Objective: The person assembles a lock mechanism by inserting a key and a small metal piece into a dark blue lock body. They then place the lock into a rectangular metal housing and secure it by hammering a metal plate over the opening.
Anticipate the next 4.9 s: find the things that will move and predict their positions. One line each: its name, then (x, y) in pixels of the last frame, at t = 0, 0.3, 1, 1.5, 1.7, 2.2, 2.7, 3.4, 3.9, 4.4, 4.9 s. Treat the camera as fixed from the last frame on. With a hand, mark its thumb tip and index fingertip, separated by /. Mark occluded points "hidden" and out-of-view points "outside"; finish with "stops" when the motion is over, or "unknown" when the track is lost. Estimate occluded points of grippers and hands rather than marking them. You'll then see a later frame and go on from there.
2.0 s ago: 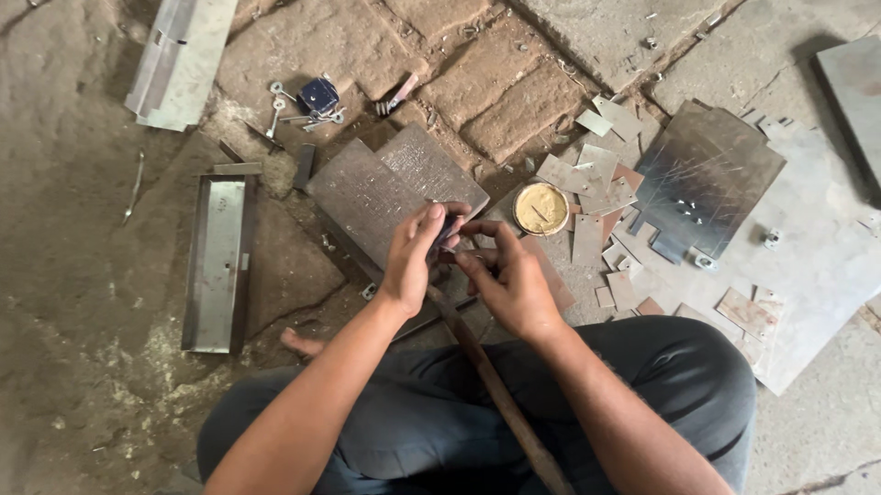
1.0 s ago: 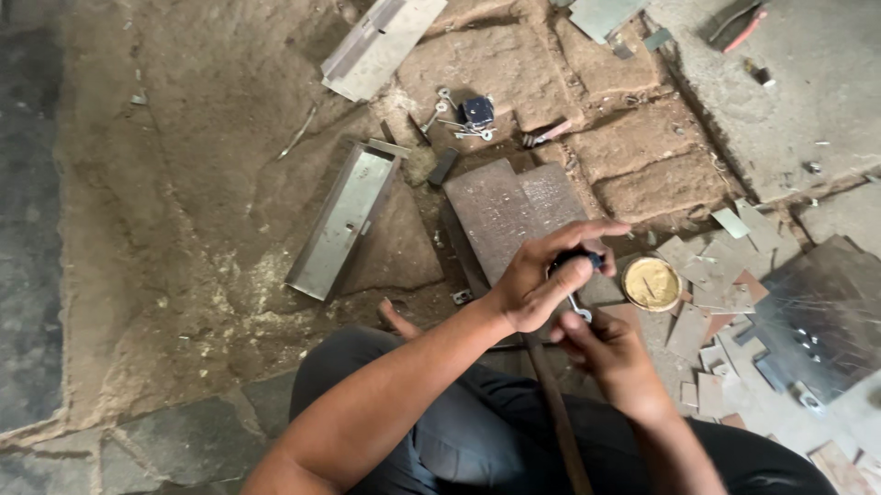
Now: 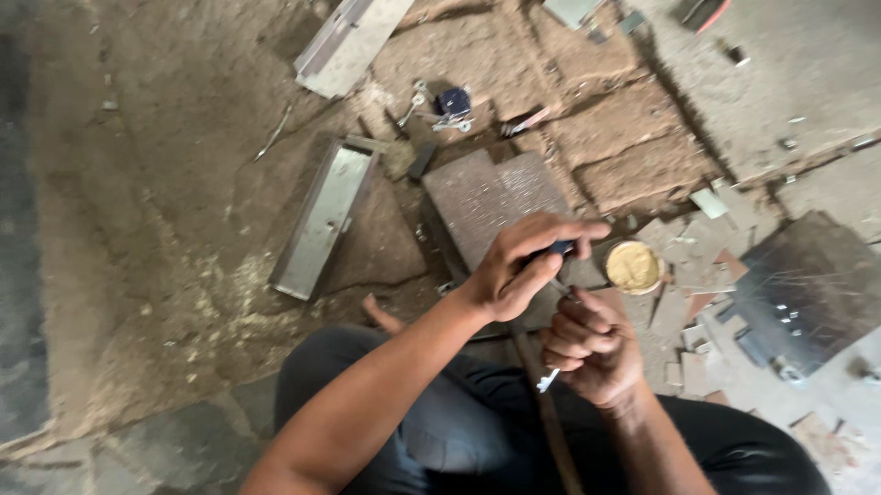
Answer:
dark blue lock body: (548, 253) (549, 256) (550, 265) (552, 271) (562, 296) (555, 252) (627, 239) (527, 227) (508, 250) (512, 251) (512, 259)
bunch of silver keys: (551, 374) (563, 382) (548, 289) (554, 297) (558, 300) (569, 307) stops
rectangular metal housing tray: (325, 220) (325, 220) (325, 220) (325, 220) (325, 220) (330, 198) (473, 189) (502, 243) (510, 250) (515, 256) (515, 264)
left hand: (556, 257)/(596, 231) (579, 274)/(614, 248) (555, 288)/(578, 276) (552, 277)/(574, 221) (588, 339)/(619, 256) (354, 233)/(314, 226) (463, 234)/(419, 218) (490, 279)/(489, 216) (490, 281)/(496, 234) (484, 286)/(495, 241) (487, 289)/(493, 245)
right hand: (583, 293)/(607, 330) (588, 294)/(611, 329) (572, 293)/(582, 321) (572, 256)/(555, 277) (613, 245)/(531, 250) (549, 258)/(557, 236) (641, 242)/(649, 230) (516, 228)/(522, 204) (519, 251)/(515, 228) (527, 288)/(521, 257) (536, 281)/(526, 255)

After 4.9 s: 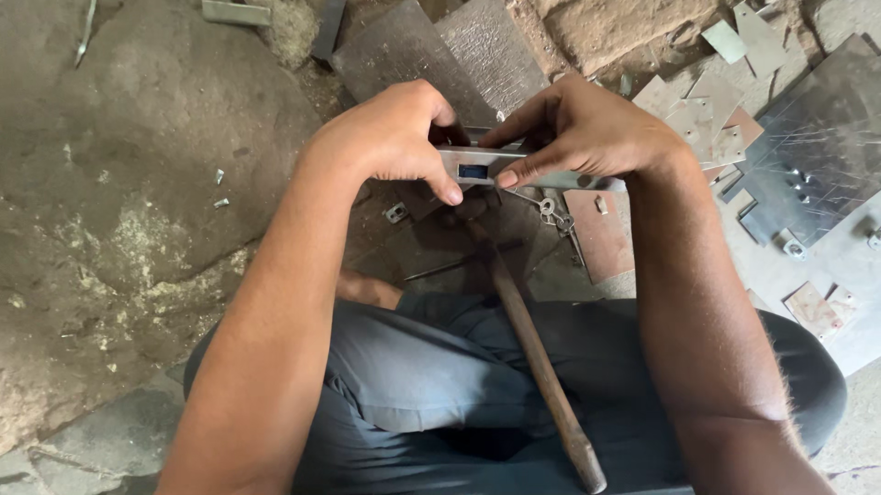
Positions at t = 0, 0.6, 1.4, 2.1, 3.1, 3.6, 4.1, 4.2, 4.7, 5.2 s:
dark blue lock body: (471, 154) (481, 155) (588, 188) hidden (557, 230) stops
rectangular metal housing tray: (475, 162) (457, 164) outside (449, 191) (95, 73) (46, 47) outside outside outside outside
thick rusty iron block: (390, 62) (390, 62) (390, 62) (390, 62) (390, 62) (454, 93) (466, 122) (460, 107) (421, 71) (433, 69)
left hand: (443, 201)/(444, 135) (442, 192)/(459, 130) (432, 53)/(356, 9) (446, 216)/(456, 157) (207, 95)/outside (150, 31)/outside (143, 37)/outside (166, 43)/outside (165, 32)/outside (489, 29)/outside
right hand: (506, 182)/(489, 145) (472, 215)/(478, 124) (588, 178)/(597, 173) (487, 226)/(510, 147) (482, 146)/(535, 26) (439, 180)/(495, 88) (451, 174)/(578, 53) (436, 133)/(562, 3) (386, 58)/outside (460, 150)/(541, 24)

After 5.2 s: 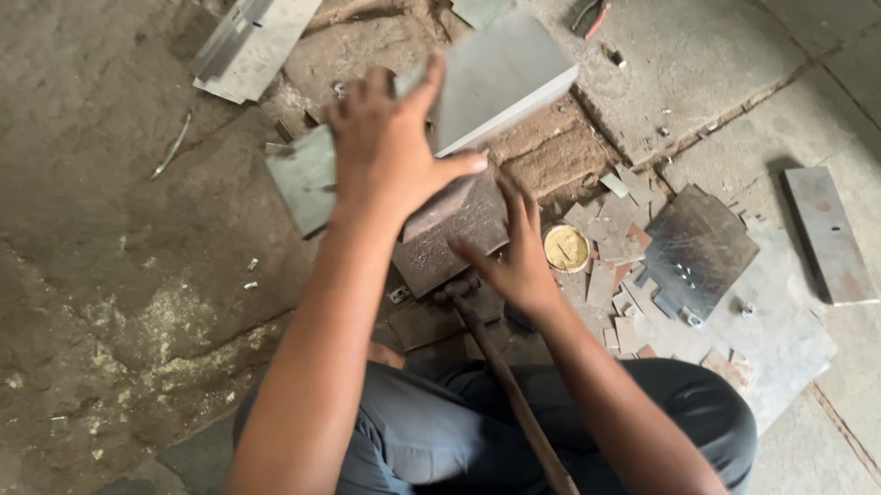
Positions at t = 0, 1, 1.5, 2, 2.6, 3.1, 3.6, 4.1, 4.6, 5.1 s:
dark blue lock body: (519, 318) (519, 318) (519, 318) (519, 318) (519, 318) (506, 310) (582, 263) (531, 286) (543, 305) (583, 339)
rectangular metal housing tray: (427, 121) (421, 151) (426, 152) (424, 150) (370, 110) (369, 174) (429, 256) (492, 276) (516, 287) (563, 330)
wooden-handled hammer: (505, 385) (581, 333) (541, 232) (530, 239) (542, 387) (620, 437) stops
left hand: (476, 176)/(435, 53) (431, 214)/(410, 118) (432, 211)/(415, 114) (431, 213)/(417, 113) (378, 192)/(320, 78) (352, 232)/(422, 184) (385, 245)/(470, 245) (466, 254)/(481, 256) (481, 268)/(468, 258) (565, 335)/(552, 258)
right hand: (454, 248)/(504, 175) (614, 394)/(585, 341) (532, 249)/(533, 205) (531, 257)/(524, 209) (504, 413)/(504, 359) (494, 334)/(508, 290) (568, 291)/(582, 243) (536, 302)/(511, 278) (596, 326)/(525, 295) (581, 377)/(546, 336)

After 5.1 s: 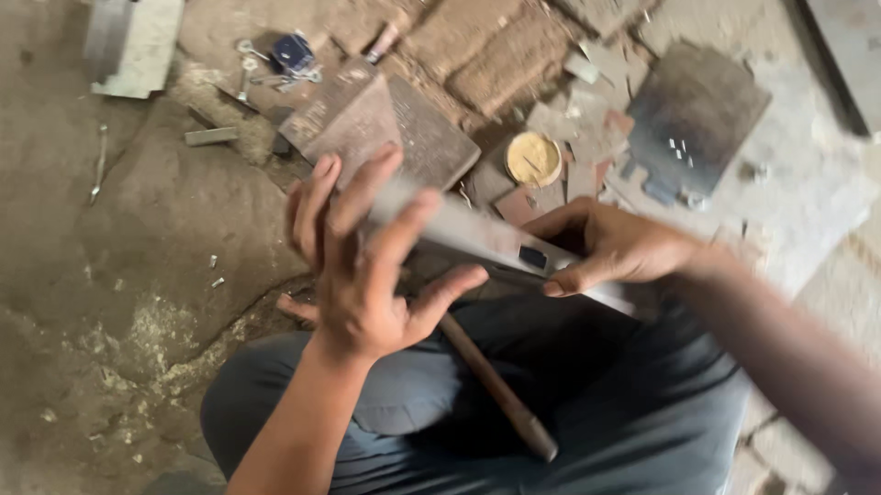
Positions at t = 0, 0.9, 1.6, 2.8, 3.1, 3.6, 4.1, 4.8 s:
dark blue lock body: (533, 257) (531, 364) (521, 303) (523, 300) (538, 361) (543, 376) (548, 385) (509, 295)
rectangular metal housing tray: (502, 254) (542, 359) (534, 321) (538, 318) (547, 358) (551, 371) (554, 383) (532, 300)
left hand: (486, 265)/(428, 185) (491, 394)/(533, 342) (488, 325)/(497, 301) (486, 327)/(509, 302) (497, 389)/(500, 354) (512, 395)/(518, 346) (513, 397)/(521, 358) (482, 309)/(502, 288)
right hand: (546, 295)/(509, 260) (558, 382)/(511, 259) (526, 304)/(550, 305) (543, 304)/(556, 305) (578, 395)/(550, 347) (578, 407)/(541, 357) (592, 420)/(550, 356) (554, 314)/(537, 284)

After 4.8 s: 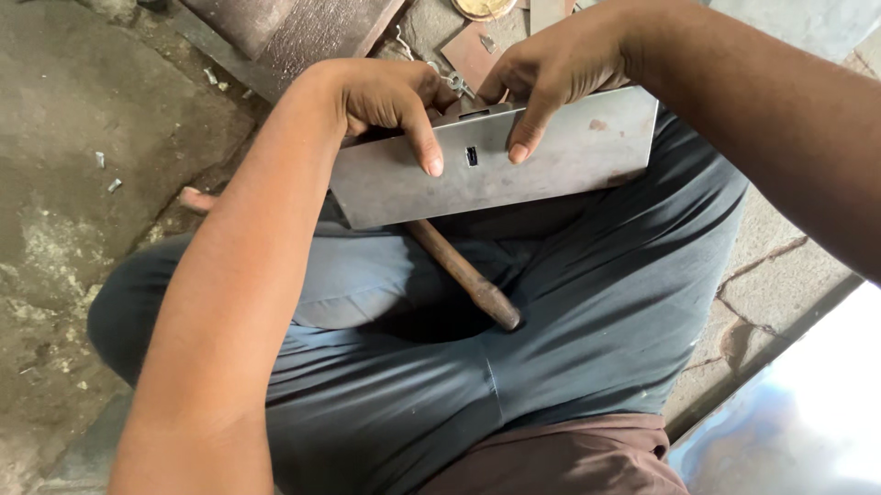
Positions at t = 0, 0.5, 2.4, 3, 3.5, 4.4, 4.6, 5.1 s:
dark blue lock body: (447, 129) outside outside outside outside outside outside outside
rectangular metal housing tray: (489, 158) outside outside outside outside outside outside outside
thin metal pin: hidden hidden hidden (501, 24) outside outside outside outside
left hand: (429, 174)/(454, 150) (279, 34)/outside (222, 4)/outside outside outside outside (234, 1)/outside (233, 11)/outside
right hand: (514, 169)/(495, 142) outside unknown

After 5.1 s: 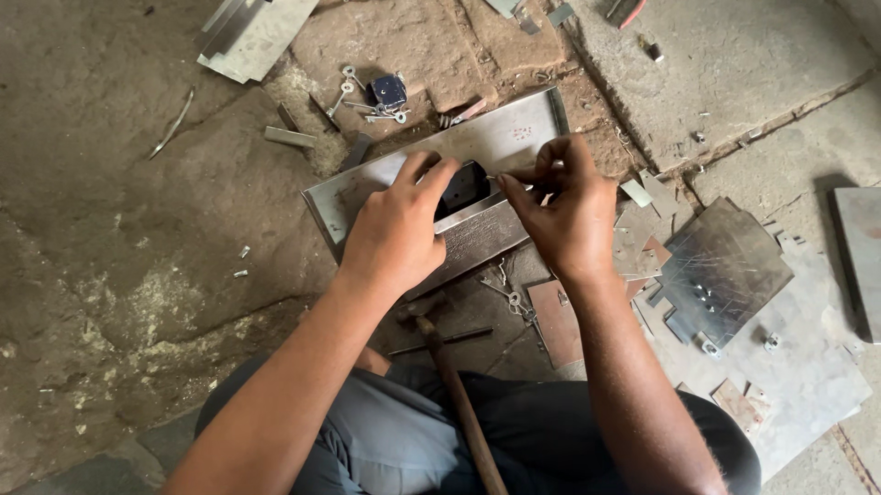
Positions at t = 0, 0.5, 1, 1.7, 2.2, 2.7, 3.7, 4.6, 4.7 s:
dark blue lock body: (464, 186) (467, 187) (466, 186) (467, 187) (460, 182) (459, 183) (468, 185) (529, 280) (531, 290)
rectangular metal housing tray: (440, 172) (442, 173) (441, 173) (441, 174) (442, 178) (444, 177) (443, 177) (530, 264) (530, 275)
thin metal pin: (493, 179) (492, 178) (487, 179) (496, 178) hidden hidden (600, 215) hidden hidden
left hand: (429, 236)/(451, 163) (433, 233)/(450, 160) (434, 236)/(450, 161) (433, 236)/(451, 160) (439, 235)/(458, 159) (443, 235)/(456, 157) (435, 237)/(457, 162) (497, 323)/(523, 261) (501, 331)/(530, 269)
right hand: (508, 178)/(542, 163) (502, 181)/(535, 162) (497, 178)/(529, 164) (510, 180)/(539, 167) (456, 203)/(485, 181) (452, 197)/(476, 176) (611, 222)/(650, 221) (640, 295)/(575, 272) (610, 287)/(561, 272)

